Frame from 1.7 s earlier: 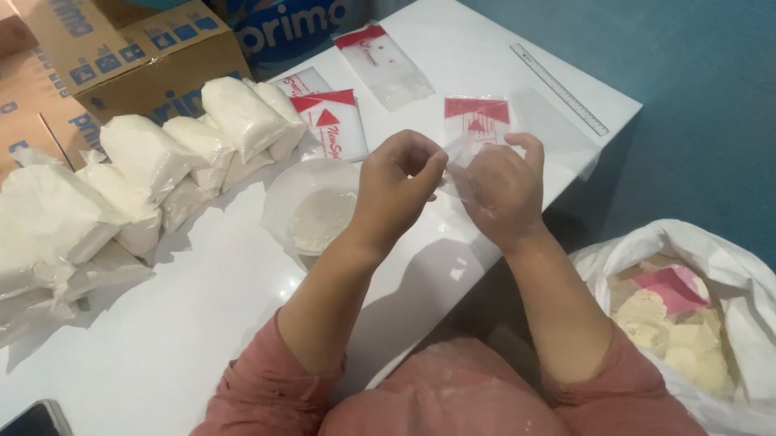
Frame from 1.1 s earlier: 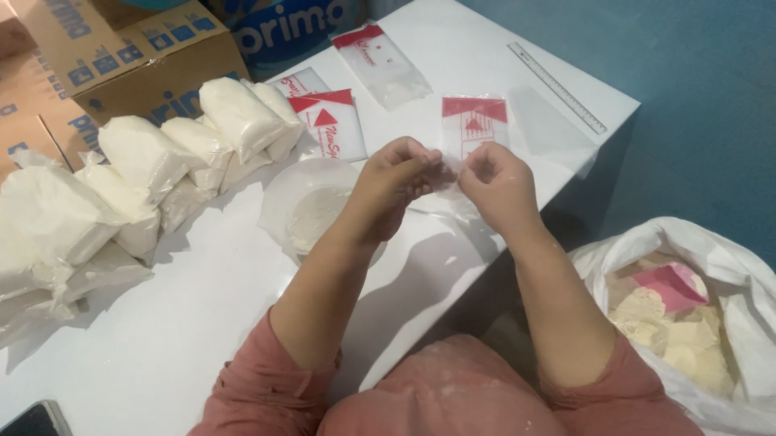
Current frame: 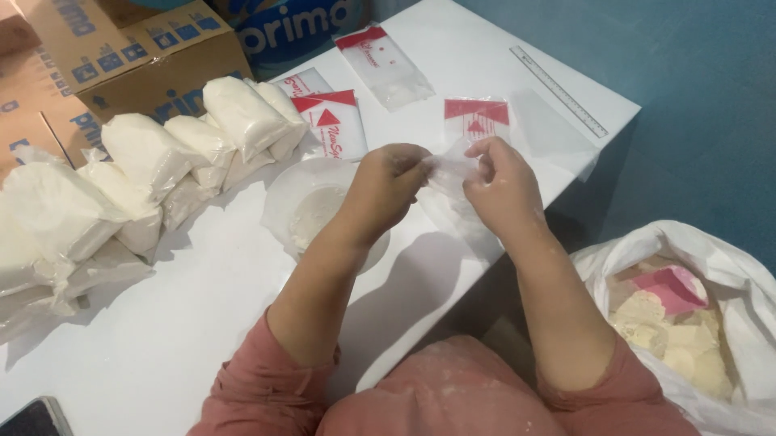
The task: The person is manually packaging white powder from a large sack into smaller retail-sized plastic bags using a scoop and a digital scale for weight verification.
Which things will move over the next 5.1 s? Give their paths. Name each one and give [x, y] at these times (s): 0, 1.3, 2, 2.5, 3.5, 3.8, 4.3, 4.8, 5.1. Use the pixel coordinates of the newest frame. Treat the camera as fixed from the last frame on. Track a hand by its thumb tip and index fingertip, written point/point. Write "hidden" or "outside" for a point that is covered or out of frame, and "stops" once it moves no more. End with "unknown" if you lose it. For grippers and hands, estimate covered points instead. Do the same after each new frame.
small clear plastic bag: [451, 184] [457, 209] [456, 206] [457, 212] [460, 208] [459, 206] [466, 212] [467, 202] [457, 195]
left hand: [430, 165]/[436, 166] [432, 210]/[445, 192] [443, 217]/[442, 192] [438, 224]/[441, 191] [456, 214]/[461, 184] [419, 211]/[432, 179] [452, 233]/[452, 216] [457, 188]/[464, 197] [442, 199]/[437, 185]
right hand: [472, 184]/[467, 160] [467, 210]/[466, 189] [463, 212]/[461, 192] [453, 218]/[455, 194] [468, 208]/[462, 181] [494, 200]/[486, 174] [467, 204]/[468, 185] [475, 213]/[479, 189] [480, 194]/[480, 183]

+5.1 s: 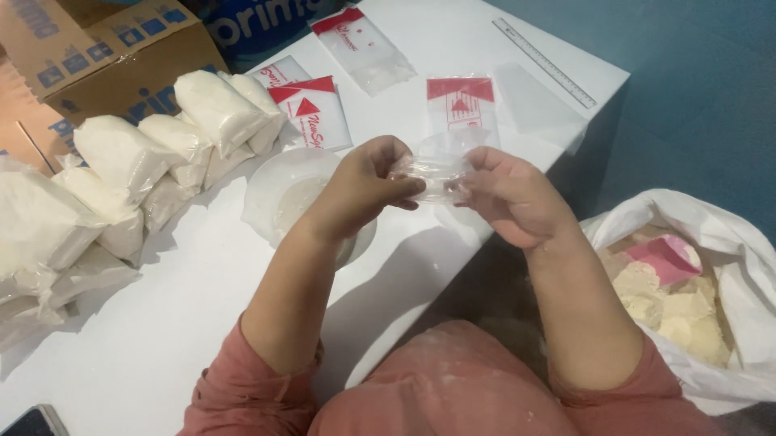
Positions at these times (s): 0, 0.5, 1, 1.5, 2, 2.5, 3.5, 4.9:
small clear plastic bag: [436, 179] [442, 165] [447, 189] [444, 192] [445, 196] [641, 216] [681, 277] [650, 284]
clear plastic scoop: [683, 305] [683, 305] [683, 305] [683, 305] [683, 305] hidden hidden [752, 287]
left hand: [421, 185]/[416, 171] [396, 181]/[412, 162] [431, 195]/[420, 200] [413, 199]/[409, 204] [424, 205]/[417, 208] [637, 215]/[593, 215] [688, 263]/[656, 260] [651, 257]/[618, 269]
right hand: [459, 177]/[459, 165] [477, 172]/[481, 141] [454, 193]/[457, 162] [454, 192]/[451, 164] [451, 225]/[453, 207] [623, 243]/[625, 208] [662, 298]/[665, 292] outside/[770, 279]

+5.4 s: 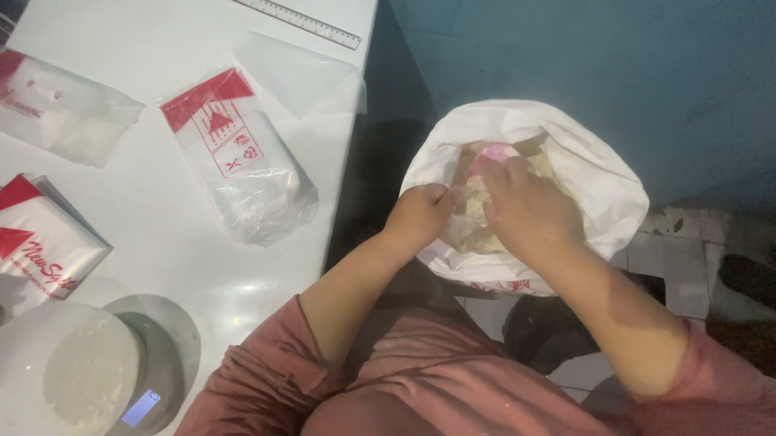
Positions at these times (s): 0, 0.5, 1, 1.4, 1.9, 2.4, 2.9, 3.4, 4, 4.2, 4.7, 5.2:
clear plastic scoop: [485, 194] [532, 190] [527, 209] [509, 186] [499, 183] [496, 206] [516, 223] [490, 195] [497, 211] [501, 219] [531, 196] [477, 195]
left hand: [450, 194]/[451, 206] [454, 199]/[447, 202] [447, 198]/[446, 197] [447, 199]/[446, 193] [439, 196]/[440, 192] [444, 199]/[444, 196] [442, 196]/[445, 195] [445, 204]/[449, 196] [443, 208]/[441, 200] [448, 206]/[447, 195] [445, 205]/[445, 183] [443, 203]/[439, 162]
right hand: [491, 201]/[494, 177] [534, 190]/[545, 170] [551, 206]/[541, 181] [540, 166]/[533, 152] [530, 178]/[523, 147] [496, 211]/[501, 187] [536, 203]/[530, 188] [508, 180]/[508, 162] [508, 218]/[510, 199] [506, 214]/[504, 203] [568, 176]/[552, 168] [486, 205]/[483, 184]

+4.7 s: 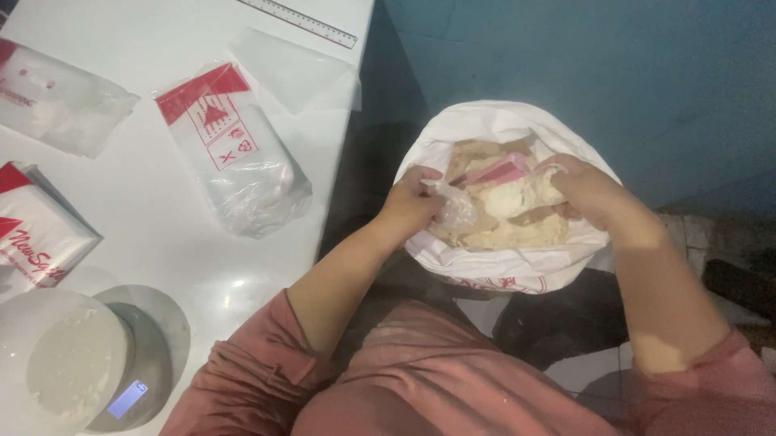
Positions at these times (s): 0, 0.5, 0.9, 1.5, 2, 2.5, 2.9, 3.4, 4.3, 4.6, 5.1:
clear plastic scoop: [521, 195] [469, 192] [509, 181] [490, 230] [509, 182] [469, 179] [503, 181] [484, 231] [474, 193] [468, 172] [523, 192]
left hand: [438, 201]/[438, 181] [436, 198]/[432, 159] [431, 194]/[429, 156] [436, 192]/[433, 156] [436, 192]/[430, 155] [436, 198]/[432, 156] [427, 192]/[425, 156] [431, 191]/[430, 160] [438, 198]/[430, 160] [436, 194]/[427, 154] [444, 207]/[446, 179]
right hand: [557, 175]/[541, 168] [477, 201]/[474, 181] [540, 173]/[540, 151] [507, 217]/[504, 205] [539, 168]/[538, 148] [491, 182]/[482, 168] [531, 183]/[538, 163] [500, 211]/[496, 205] [482, 194]/[476, 168] [493, 170]/[470, 159] [532, 201]/[540, 181]

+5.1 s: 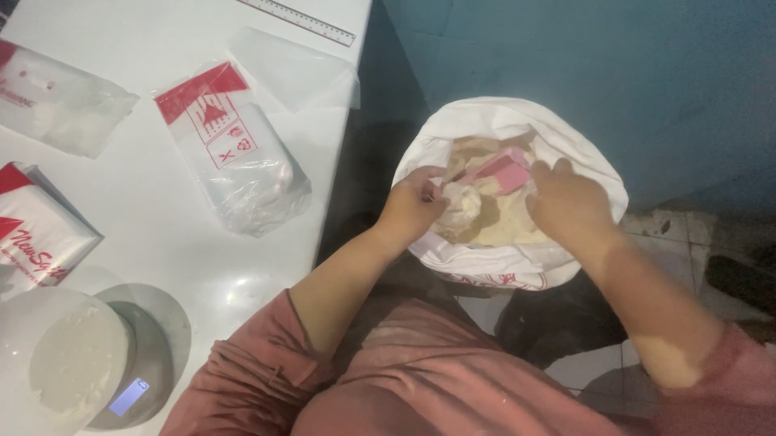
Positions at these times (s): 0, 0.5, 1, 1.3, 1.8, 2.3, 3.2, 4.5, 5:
clear plastic scoop: [521, 188] [498, 226] [522, 193] [483, 179] [473, 174] [487, 218] [519, 171] [490, 207] [494, 221]
left hand: [442, 203]/[444, 175] [436, 193]/[443, 192] [431, 181]/[435, 173] [434, 184]/[435, 171] [436, 182]/[436, 167] [440, 184]/[437, 166] [442, 188]/[439, 166] [437, 185]/[434, 153] [438, 183]/[433, 151]
right hand: [530, 197]/[538, 177] [512, 208]/[516, 197] [542, 170]/[536, 163] [504, 158]/[506, 144] [508, 163]/[492, 144] [487, 216]/[502, 205] [539, 152]/[537, 151] [496, 211]/[491, 191] [513, 193]/[512, 191]

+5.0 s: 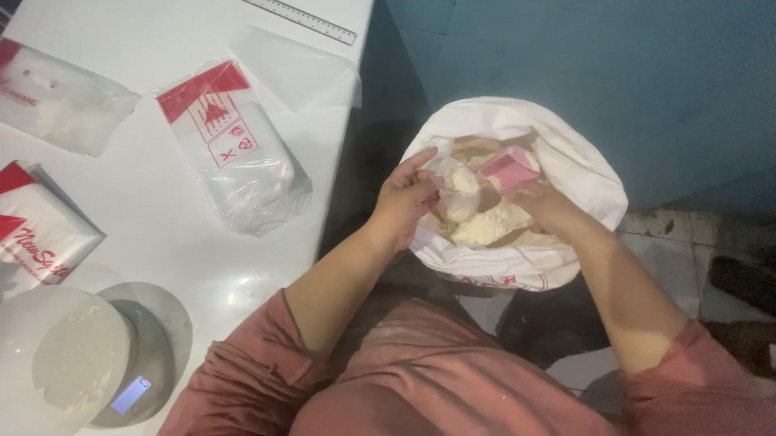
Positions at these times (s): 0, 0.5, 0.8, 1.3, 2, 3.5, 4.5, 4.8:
clear plastic scoop: [493, 222] [492, 170] [467, 172] [518, 170] [497, 225] [524, 190] [515, 201] [495, 168]
left hand: [436, 184]/[432, 151] [438, 185]/[423, 146] [440, 188]/[422, 144] [432, 182]/[415, 144] [436, 180]/[431, 149] [430, 180]/[424, 147] [433, 181]/[429, 150] [434, 183]/[431, 152]
right hand: [512, 194]/[511, 191] [510, 138]/[513, 138] [472, 171]/[476, 157] [542, 146]/[558, 131] [505, 197]/[509, 194] [530, 183]/[546, 177] [537, 172]/[528, 172] [517, 136]/[518, 137]

